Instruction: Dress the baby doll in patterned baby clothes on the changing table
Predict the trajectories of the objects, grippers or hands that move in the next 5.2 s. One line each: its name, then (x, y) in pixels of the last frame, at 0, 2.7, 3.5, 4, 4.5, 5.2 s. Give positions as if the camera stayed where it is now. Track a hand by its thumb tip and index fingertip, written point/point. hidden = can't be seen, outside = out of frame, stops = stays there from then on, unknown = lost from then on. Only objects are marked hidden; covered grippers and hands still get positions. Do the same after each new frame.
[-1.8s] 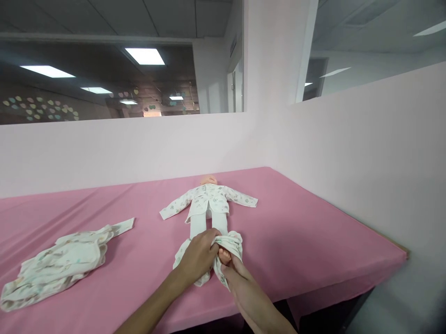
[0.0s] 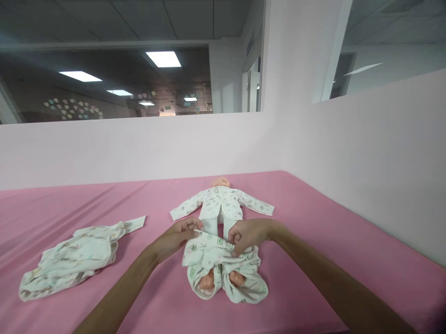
patterned baby pants: (222, 262) (224, 248) (221, 242) (224, 243) (228, 250) (226, 249)
patterned baby jacket: (222, 201) (222, 201) (222, 201) (222, 201) (222, 201) (210, 196)
left hand: (201, 235)/(202, 230) (202, 222)/(201, 222) (200, 204)/(200, 207) unknown
right hand: (237, 260)/(239, 250) (244, 227)/(242, 228) (233, 203)/(231, 206) (230, 210)/(230, 208) (237, 218)/(233, 218) (209, 194)/(212, 200)

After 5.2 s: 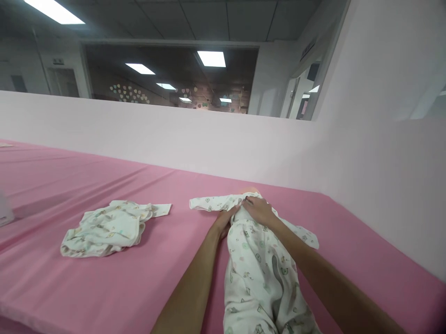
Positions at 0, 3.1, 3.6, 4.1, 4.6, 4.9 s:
baby doll in white bodysuit: (252, 231) (258, 242) stops
patterned baby pants: (259, 276) (264, 302) stops
patterned baby jacket: (249, 206) (258, 215) (264, 213) (265, 224) (266, 224) (263, 219)
left hand: (238, 205)/(241, 204) (235, 211)/(234, 214) (230, 200)/(230, 206) (240, 238)/(234, 245) (258, 242)/(250, 245) (249, 232)/(252, 229)
right hand: (244, 202)/(246, 209) (287, 232)/(301, 224) (298, 226)/(292, 232) (290, 264)/(284, 268) (269, 242)/(266, 246) (267, 236)/(265, 236)

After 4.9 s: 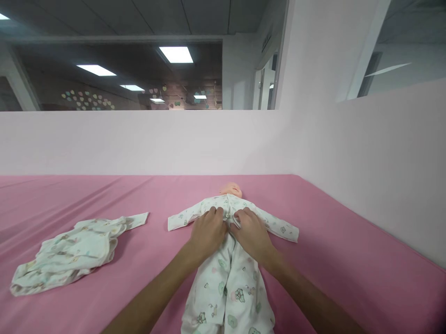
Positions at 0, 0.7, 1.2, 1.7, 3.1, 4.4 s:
left hand: (220, 222)/(223, 219) (224, 219)/(226, 217) (218, 209)/(218, 208) (226, 205)/(225, 207) (222, 202)/(220, 197) (192, 197)/(191, 198)
right hand: (236, 222)/(235, 223) (237, 219)/(233, 219) (243, 211)/(243, 205) (237, 204)/(235, 208) (238, 201)/(238, 197) (274, 199)/(270, 201)

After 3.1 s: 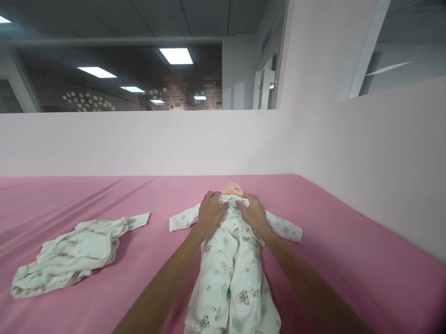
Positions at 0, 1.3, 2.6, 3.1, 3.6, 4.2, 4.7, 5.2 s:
baby doll in white bodysuit: (231, 230) (231, 230) (226, 225) (230, 223) (235, 222) (236, 227) (236, 231) (233, 233)
patterned baby jacket: (232, 207) (232, 210) (243, 210) (247, 211) (250, 210) (253, 216) (263, 220) hidden
left hand: (225, 201)/(222, 196) (194, 197)/(193, 198) (195, 202)/(196, 208) (185, 208)/(186, 213) (195, 210)/(195, 214) (179, 208)/(181, 206) (227, 197)/(230, 194) (253, 215)/(255, 211)
right hand: (240, 200)/(240, 197) (277, 198)/(273, 200) (205, 212)/(201, 205) (211, 209)/(209, 198) (211, 205)/(212, 194) (272, 203)/(271, 204) (299, 224)/(298, 228) unknown

